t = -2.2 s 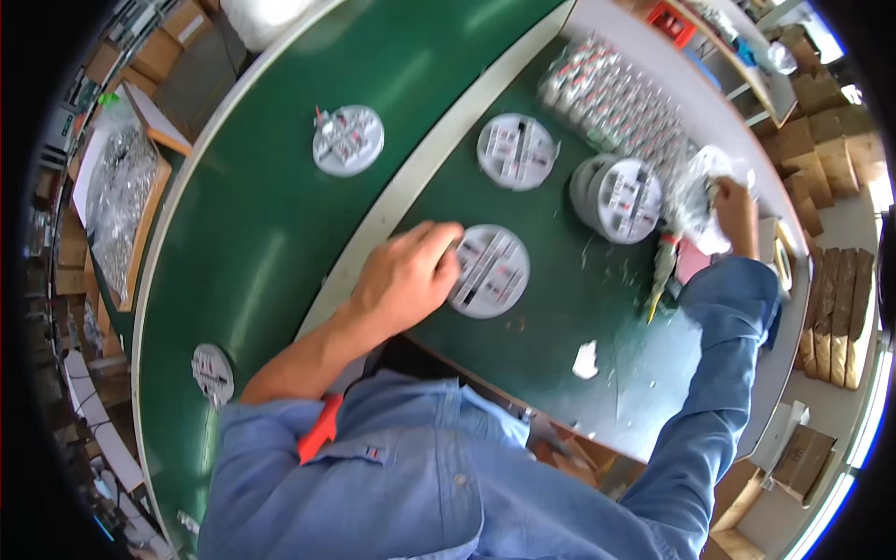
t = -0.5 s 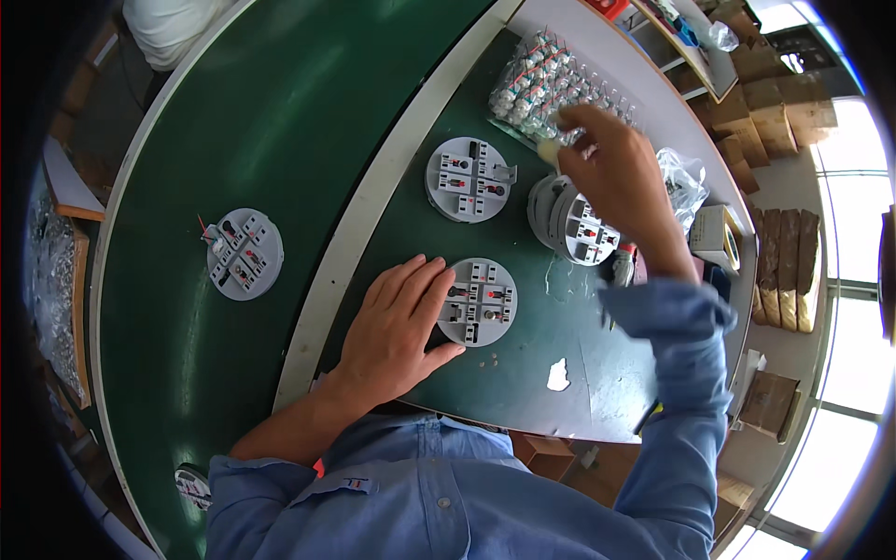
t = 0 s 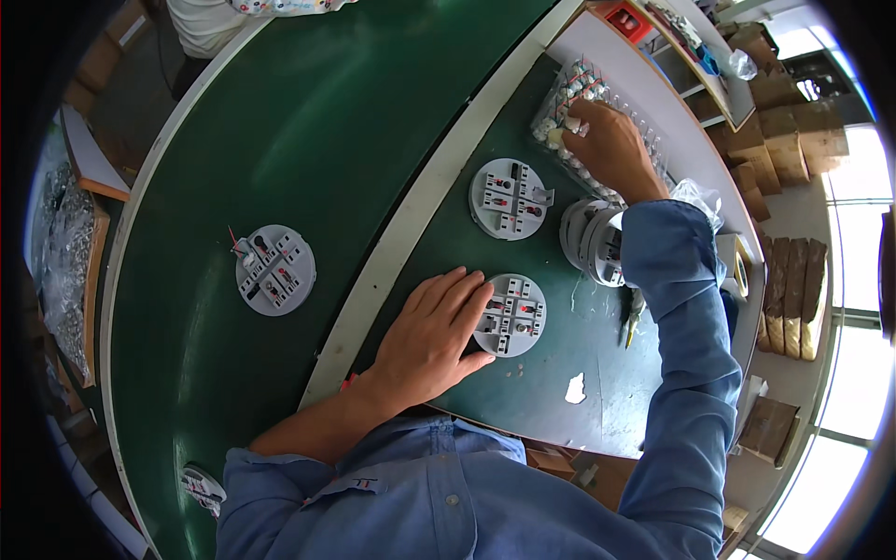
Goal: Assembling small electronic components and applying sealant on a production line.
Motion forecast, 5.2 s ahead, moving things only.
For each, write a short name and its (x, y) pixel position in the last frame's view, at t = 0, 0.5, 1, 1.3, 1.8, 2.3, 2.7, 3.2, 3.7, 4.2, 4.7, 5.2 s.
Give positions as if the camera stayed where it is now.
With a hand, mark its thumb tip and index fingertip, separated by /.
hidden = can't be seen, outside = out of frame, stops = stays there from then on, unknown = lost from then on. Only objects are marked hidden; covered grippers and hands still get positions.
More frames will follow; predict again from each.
round gray plastic housing: (507, 315) (507, 315) (507, 315) (507, 315) (507, 315) (507, 315) (521, 331) (509, 325) stops
sealant tube with yellow nozzle: (634, 314) (634, 314) (634, 314) (634, 314) (634, 314) (634, 314) (634, 314) (634, 314) (643, 293) (618, 340) (574, 361) (578, 357)
small motor with red and black wires: hidden hidden (597, 209) (570, 344) (571, 328) (579, 322) (495, 362) (495, 329) stops
left hand: (482, 350)/(490, 288) (480, 355)/(489, 295) (476, 358)/(487, 302) (488, 349)/(509, 294) (489, 353)/(512, 297) (484, 354)/(502, 297) (483, 381)/(485, 323) (482, 366)/(498, 306) (492, 349)/(513, 295) (492, 347)/(512, 292) (483, 351)/(504, 298) (479, 356)/(498, 302)
right hand: (572, 140)/(568, 113) (570, 140)/(571, 105) (598, 234)/(598, 164) (576, 368)/(569, 326) (578, 359)/(575, 334) (573, 345)/(576, 328) (503, 374)/(495, 373) (554, 351)/(551, 328) (639, 312)/(666, 286) (638, 339)/(627, 309) (540, 366)/(563, 331) (529, 353)/(548, 323)

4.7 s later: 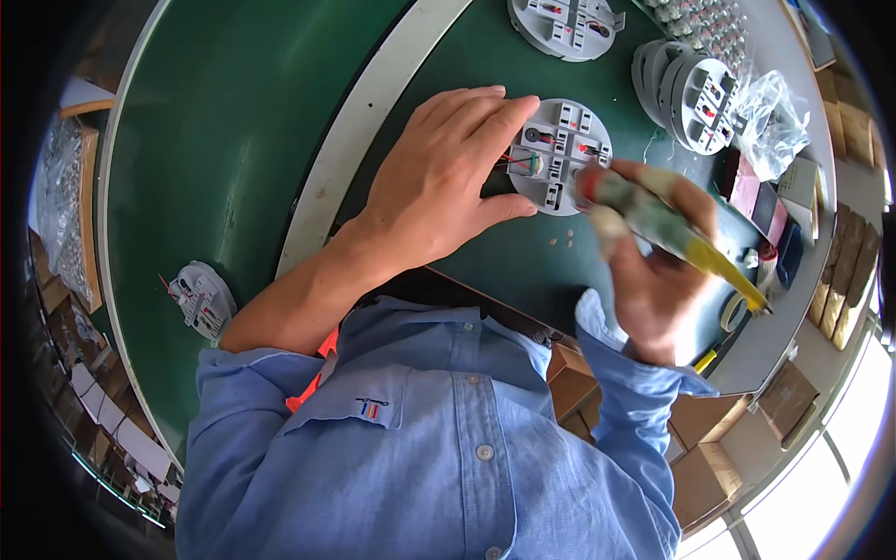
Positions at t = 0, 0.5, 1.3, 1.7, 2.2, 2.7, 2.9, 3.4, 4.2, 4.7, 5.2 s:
round gray plastic housing: (559, 157) (559, 157) (559, 157) (559, 157) (559, 157) (559, 157) (559, 157) (572, 191) (578, 179) stops
sealant tube with yellow nozzle: (658, 225) (664, 217) (673, 209) (653, 191) (705, 239) (691, 230) stops
left hand: (510, 199)/(547, 109) (503, 205)/(536, 112) (508, 216)/(537, 143) (508, 209)/(542, 131) (511, 202)/(541, 120) (513, 201)/(541, 115) (512, 208)/(541, 111) (536, 228)/(543, 144) (559, 137)/(563, 113) (565, 134)/(564, 114) (558, 138)/(561, 119)
right hand: (600, 226)/(641, 172) (582, 203)/(616, 157) (621, 214)/(649, 179) (596, 203)/(614, 168) (691, 244)/(700, 239) (599, 202)/(590, 175) (592, 203)/(586, 175) (589, 227)/(600, 162) (666, 163)/(607, 133) (672, 158)/(604, 140) (689, 163)/(610, 137)

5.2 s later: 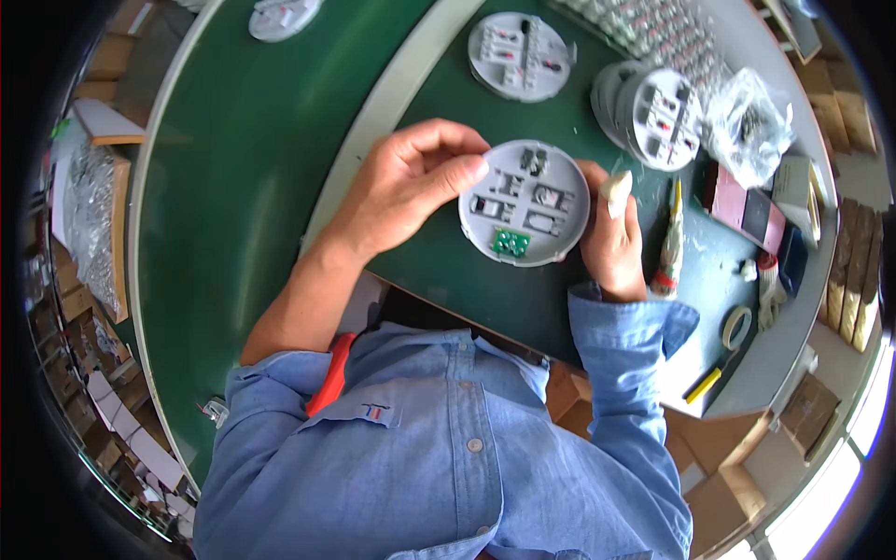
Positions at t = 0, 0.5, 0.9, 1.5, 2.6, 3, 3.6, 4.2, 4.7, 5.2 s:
round gray plastic housing: (524, 203) outside (256, 153) stops
round gray plastic housing: (284, 15) (284, 15) (264, 42) (473, 191) (484, 200) stops
sealant tube with yellow nozzle: (671, 245) (671, 245) (671, 245) (671, 245) (671, 245) (671, 245) (671, 245) (707, 298) (528, 240) (662, 256)
left hand: (483, 175)/(491, 159) outside (259, 10)/(264, 11) (414, 166)/(426, 145) (499, 328)/(500, 322) (458, 254)/(457, 178) (467, 242)/(472, 159) (481, 243)/(499, 191) (466, 249)/(464, 157) (469, 241)/(472, 147)
right hand: (614, 179)/(551, 169) (593, 215)/(542, 202) (591, 222)/(566, 197) (741, 115)/(742, 117) (511, 325)/(512, 309) (508, 237)/(495, 220) (538, 231)/(528, 195) (676, 295)/(696, 271) (490, 256)/(492, 205) (667, 276)/(661, 276)

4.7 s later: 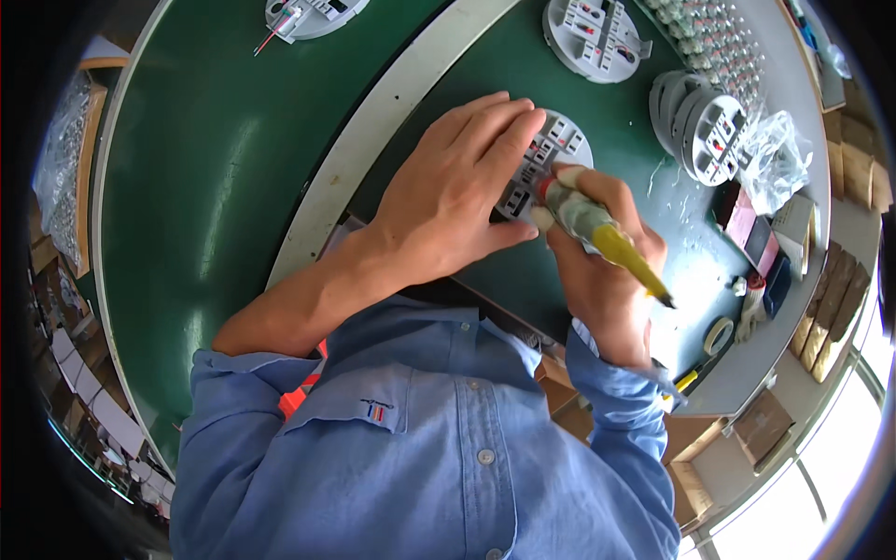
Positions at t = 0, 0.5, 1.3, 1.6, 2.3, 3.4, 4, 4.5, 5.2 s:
sealant tube with yellow nozzle: (594, 228) (688, 257) (686, 281) (686, 281) (686, 281) (686, 281) (689, 277) (601, 211) (637, 237)
small motor with red and black wires: hidden hidden hidden hidden (654, 221) (500, 171) (513, 168) stops
left hand: (510, 226)/(544, 123) (518, 218)/(554, 113) (514, 232)/(530, 115) (504, 269)/(510, 160) (511, 220)/(548, 108) (493, 214)/(519, 105) (502, 211)/(528, 106) (491, 203)/(520, 99) (493, 204)/(516, 123)
right hand: (547, 240)/(567, 185) (690, 276)/(683, 274) outside outside (643, 241)/(657, 207) (529, 207)/(508, 171) (677, 309)/(695, 290) (531, 210)/(566, 159) (571, 228)/(603, 187)

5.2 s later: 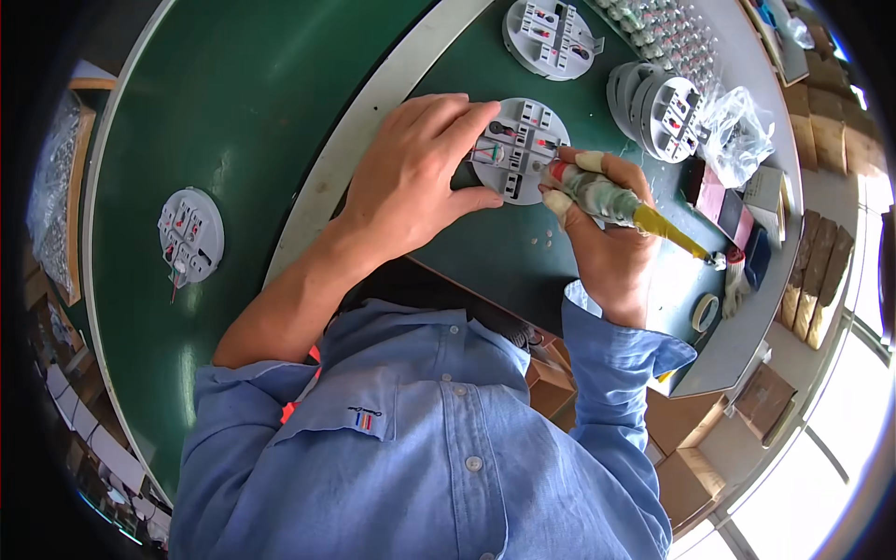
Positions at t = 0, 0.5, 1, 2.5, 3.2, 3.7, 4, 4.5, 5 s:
round gray plastic housing: (521, 151) (521, 151) (521, 151) (545, 128) (563, 170) (559, 169) (561, 166) (560, 166) (301, 32)
sealant tube with yellow nozzle: (619, 204) (584, 177) (669, 251) (680, 237) stops
small motor with red and black wires: (493, 154) (493, 154) (493, 154) (516, 130) hidden hidden hidden hidden hidden
left hand: (478, 188)/(497, 109) (475, 193)/(494, 116) (474, 190)/(493, 106) (497, 172)/(512, 117) (551, 169)/(558, 129) (536, 124)/(527, 131) (536, 121)/(526, 129) (536, 118)/(524, 130) (315, 62)/(294, 42)
right hand: (555, 205)/(583, 163) (543, 201)/(559, 161) (651, 258)/(672, 244) (533, 194)/(557, 129) (573, 200)/(589, 146) (622, 163)/(588, 141) (630, 157)/(589, 138) (631, 154)/(588, 137) (642, 210)/(616, 176)

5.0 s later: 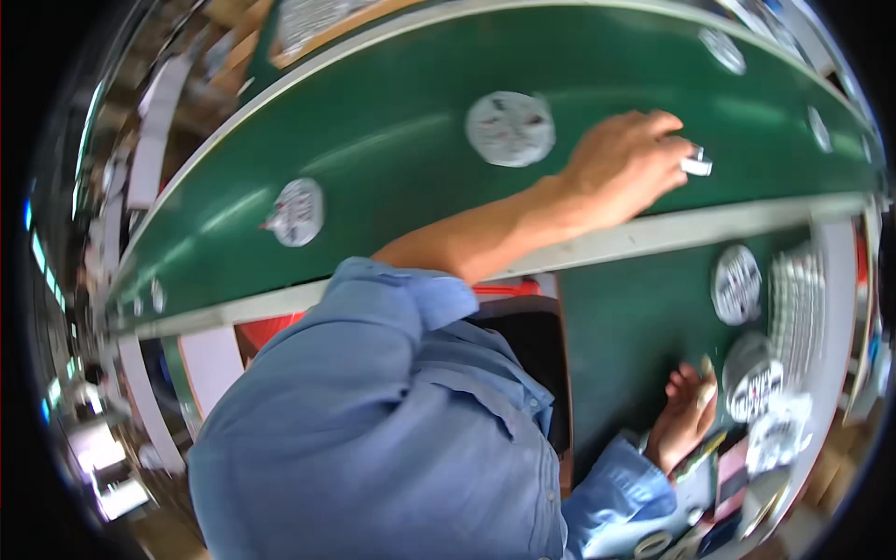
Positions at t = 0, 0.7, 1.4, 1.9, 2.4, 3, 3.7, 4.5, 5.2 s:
round gray plastic housing: (690, 160) (656, 130) stops
round gray plastic housing: (510, 129) (475, 175) (670, 319) (674, 304) stops
small motor with red and black wires: hidden hidden hidden hidden hidden hidden hidden (697, 370) (676, 292)
left hand: (682, 178)/(686, 161) (506, 132)/(506, 129) (694, 287)/(690, 278) (649, 328)/(707, 295) (641, 324)/(705, 282) (661, 330)/(721, 279) (653, 325)/(714, 272) (647, 331)/(714, 284) (640, 311)/(711, 270)
right hand: (711, 392)/(708, 366) (721, 444)/(731, 426) (779, 423)/(782, 420) (686, 354)/(700, 330) (675, 333)/(683, 314) (694, 340)/(708, 322) (798, 241)/(812, 238) (684, 378)/(712, 360) (675, 318)/(682, 295)

